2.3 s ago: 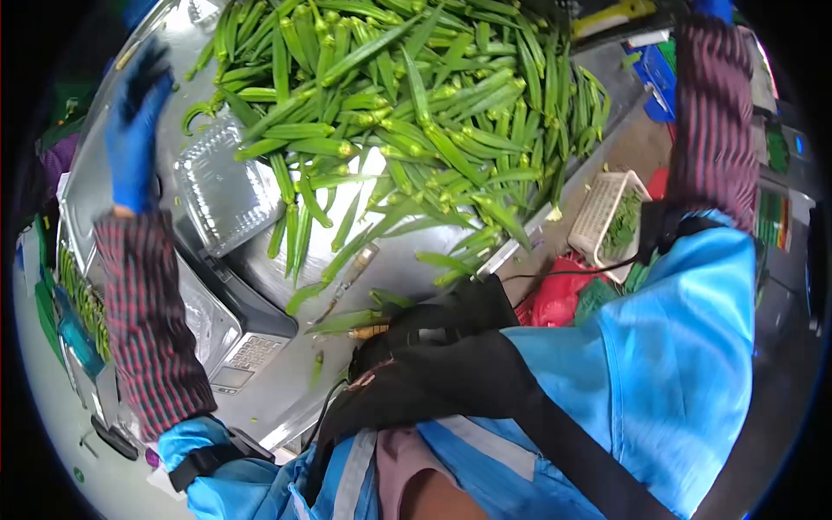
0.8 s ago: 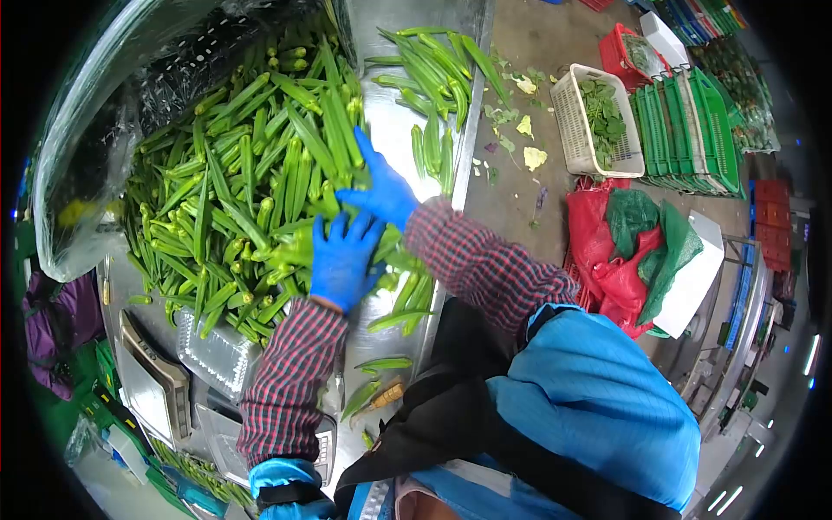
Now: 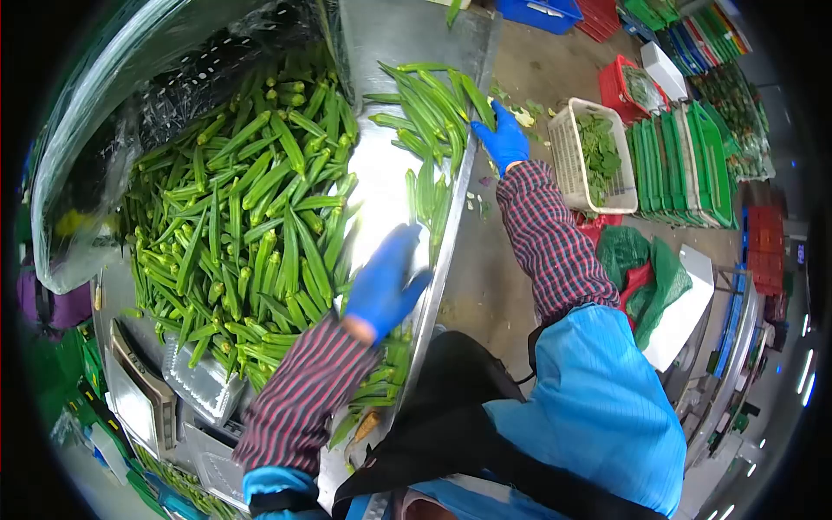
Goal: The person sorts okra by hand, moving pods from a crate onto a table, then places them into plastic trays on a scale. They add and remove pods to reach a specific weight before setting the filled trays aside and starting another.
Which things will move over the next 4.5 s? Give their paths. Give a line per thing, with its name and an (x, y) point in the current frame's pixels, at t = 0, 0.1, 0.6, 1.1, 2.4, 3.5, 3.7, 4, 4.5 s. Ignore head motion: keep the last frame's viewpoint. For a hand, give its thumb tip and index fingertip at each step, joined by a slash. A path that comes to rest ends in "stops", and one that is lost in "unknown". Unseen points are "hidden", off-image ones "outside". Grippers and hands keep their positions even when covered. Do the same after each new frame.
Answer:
bunch of green okra: (422, 195) (424, 192) (393, 234) (373, 230) (355, 241) (348, 217) (349, 221) (319, 325) (225, 495)
green okra pod: hidden hidden hidden hidden (406, 95) (409, 139) (387, 188) (329, 298) hidden
left hand: (423, 273)/(411, 231) (437, 222)/(409, 181) (390, 246)/(380, 207) (385, 240)/(378, 215) (369, 246)/(366, 218) (360, 222)/(361, 192) (362, 224)/(366, 193) (326, 323)/(328, 289) (243, 506)/(223, 490)
right hand: (476, 123)/(495, 100) (472, 119)/(489, 97) (440, 108)/(443, 79) (426, 116)/(423, 101) (410, 97)/(414, 80) (412, 137)/(396, 124) (393, 200)/(380, 164) (347, 312)/(321, 265) (272, 483)/(255, 477)

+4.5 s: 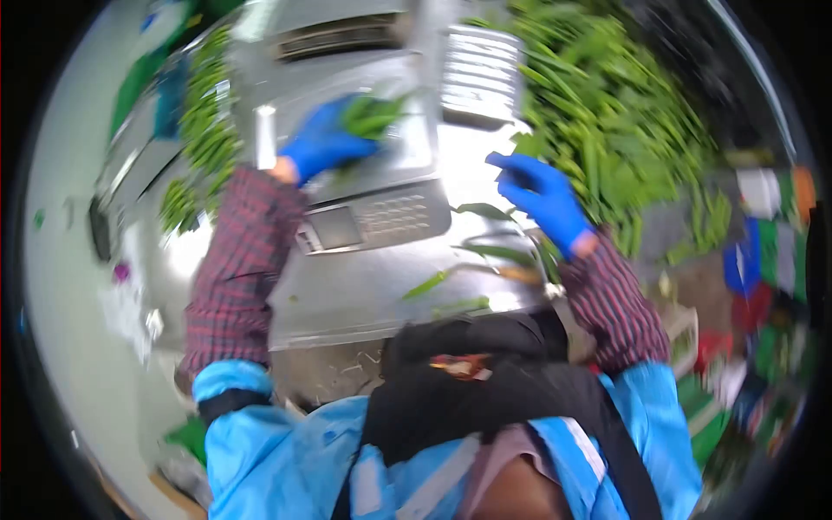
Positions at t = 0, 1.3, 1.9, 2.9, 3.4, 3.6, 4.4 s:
bunch of green okra: (372, 117) (326, 131) stops
handful of green okra: hidden (656, 171) (716, 174) (352, 144) (360, 146) stops
green okra pod: hidden hidden hidden hidden (377, 142) (377, 142) (383, 211)
left hand: (378, 150)/(380, 113) (416, 210)/(420, 183) (315, 219)/(301, 191) (262, 160)/(264, 141) (262, 178)/(260, 160) (284, 179)/(277, 157) (347, 229)/(345, 209)
right hand: (503, 192)/(491, 164) (642, 165)/(654, 167) (700, 164)/(706, 160) (341, 147)/(298, 99) (473, 106)/(467, 84) (435, 121)/(423, 104) (396, 228)/(384, 204)

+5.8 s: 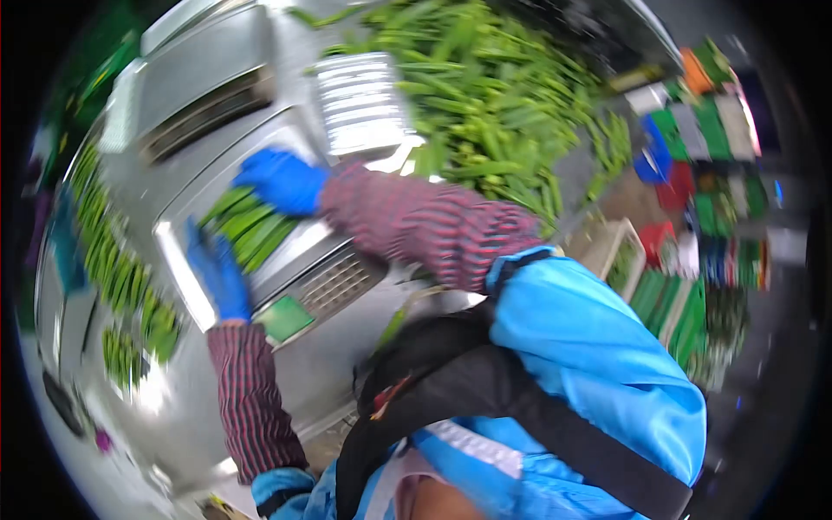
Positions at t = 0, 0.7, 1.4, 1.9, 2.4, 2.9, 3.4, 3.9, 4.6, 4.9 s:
clear plastic tray: (250, 224) (250, 224) (250, 224) (250, 224) (250, 224) (250, 224) (269, 204) (254, 235) (260, 212) (198, 233)
bunch of green okra: (243, 218) (243, 218) (243, 218) (243, 218) (243, 218) (243, 218) (260, 196) (246, 226) (255, 197) (195, 219)
handful of green okra: (264, 239) (264, 239) (264, 239) (264, 239) (264, 239) (264, 239) (282, 224) (268, 250) (273, 227) (212, 249)
green okra pod: hidden hidden (516, 238) (488, 252) (317, 192) (268, 198) (270, 195) (265, 202) hidden hidden
left hand: (226, 234)/(202, 217) (255, 226)/(240, 197) (238, 252)/(229, 230) (208, 311)/(200, 297) (254, 258)/(237, 235) (228, 249)/(197, 231) (233, 241)/(215, 220) (189, 329)/(167, 314) (229, 266)/(214, 242) (166, 281)/(152, 258)
right hand: (258, 188)/(241, 178) (523, 155)/(523, 140) (540, 238)/(536, 231) (497, 263)/(498, 247) (347, 204)/(333, 184) (300, 151)/(293, 136) (309, 153)/(300, 136) (361, 110)/(345, 98) (318, 161)/(317, 141) (240, 173)/(240, 165)

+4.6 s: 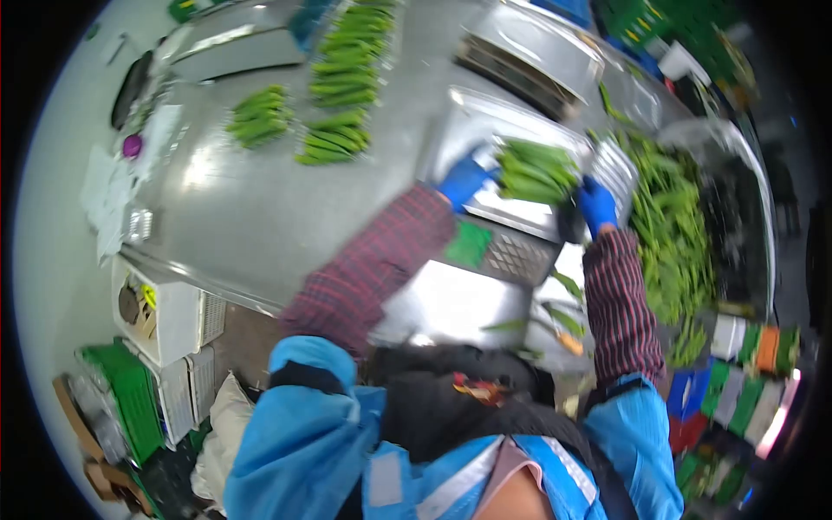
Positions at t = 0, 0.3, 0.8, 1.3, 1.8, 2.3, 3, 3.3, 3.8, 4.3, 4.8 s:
clear plastic tray: (533, 173) (500, 134) (332, 111) (348, 129) stops
clear plastic tray: hidden hidden hidden (608, 157) (616, 184) (586, 184) (506, 162) stops
bunch of green okra: (536, 162) (504, 127) (333, 103) (349, 123) stops
handful of green okra: (529, 188) (498, 153) (332, 126) (353, 133) hidden hidden hidden hidden hidden hidden hidden
bunch of green okra: hidden hidden hidden hidden hidden (668, 257) (668, 257) (622, 252) (614, 250) (670, 260) (690, 304)
handful of green okra: hidden hidden hidden hidden hidden hidden hidden (681, 304) (667, 343) (656, 310) (674, 350)
left hand: (495, 173)/(489, 151) (458, 125)/(450, 102) (300, 142)/(277, 130) (341, 128)/(320, 107) (533, 183)/(550, 158) (623, 201)/(659, 194) (599, 273)/(612, 259) (601, 265)/(611, 241) (587, 257)/(593, 237) (647, 274)/(650, 258) (673, 311)/(677, 298)
right hand: (579, 188)/(583, 177) (551, 143)/(547, 138) (385, 102)/(383, 96) (508, 155)/(516, 133) (600, 218)/(600, 213) (637, 245)/(639, 240) (641, 277)/(646, 274) (676, 297)/(675, 290) (661, 333)/(663, 330) (644, 308)/(656, 310) (687, 343)/(683, 338)

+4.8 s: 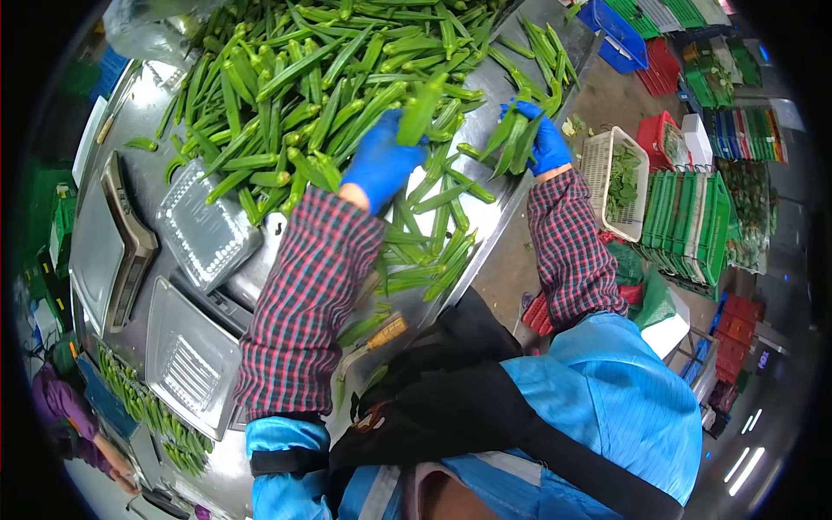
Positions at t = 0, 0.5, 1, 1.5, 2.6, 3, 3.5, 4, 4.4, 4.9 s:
bunch of green okra: (420, 110) (435, 116) (477, 94) (428, 84) (179, 395) (178, 367) (185, 369) stops
handful of green okra: (515, 138) (470, 120) (521, 101) (468, 84) hidden hidden hidden hidden hidden hidden
left hand: (418, 151)/(407, 121) (449, 143)/(421, 122) (485, 112)/(460, 75) (446, 113)/(395, 81) (189, 440)/(172, 430) (188, 407)/(162, 399) (178, 418)/(152, 410) (177, 433)/(158, 424) (179, 447)/(163, 444) (183, 429)/(160, 426)
right hand: (520, 106)/(509, 105) (452, 130)/(447, 119) (485, 122)/(501, 65) (442, 135)/(443, 78) (182, 402)/(164, 392) (202, 401)/(189, 403) (164, 370)/(156, 362) (494, 136)/(494, 129) (414, 138)/(415, 107) (196, 384)/(183, 392)

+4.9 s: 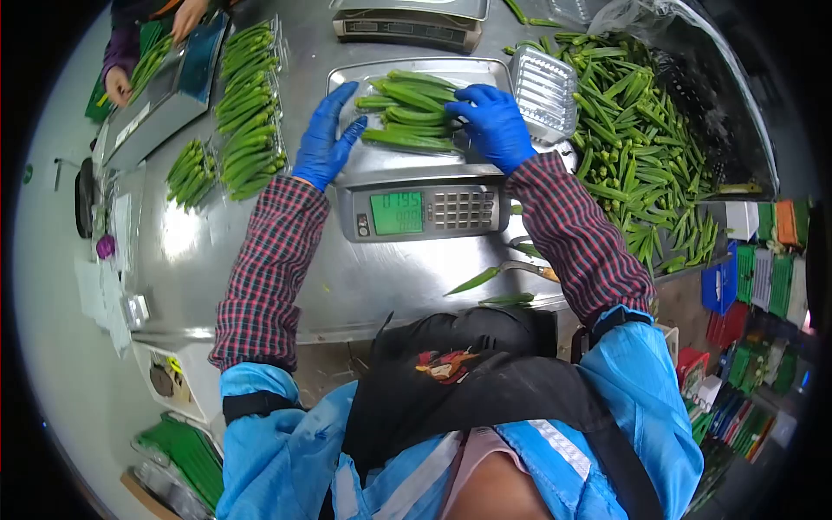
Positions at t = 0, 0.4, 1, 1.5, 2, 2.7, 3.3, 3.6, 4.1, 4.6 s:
bunch of green okra: (408, 112) (416, 112) (418, 116) (421, 119) (414, 130) (413, 120) (399, 123) (413, 116) stops
green okra pod: (424, 81) (478, 85) (542, 96) (556, 175) (538, 195) hidden hidden hidden hidden hidden
green okra pod: hidden hidden hidden hidden hidden hidden hidden (418, 129) (425, 124) (479, 85)
left hand: (362, 120)/(353, 86) (388, 98)/(398, 74) (408, 95)/(424, 72) (403, 109)/(424, 79) (328, 145)/(327, 111) (397, 155)/(392, 133) (374, 159)/(374, 133) (376, 142)/(384, 112) (350, 127)/(360, 108) (391, 140)/(406, 125)
right hand: (468, 124)/(456, 109) (507, 108)/(503, 98) (565, 124)/(561, 119) (572, 193)/(575, 186) (574, 153)/(576, 139) (452, 139)/(449, 134) (410, 119)/(401, 104) (472, 92)/(464, 79) (462, 140)/(454, 128) (495, 56)/(488, 46)

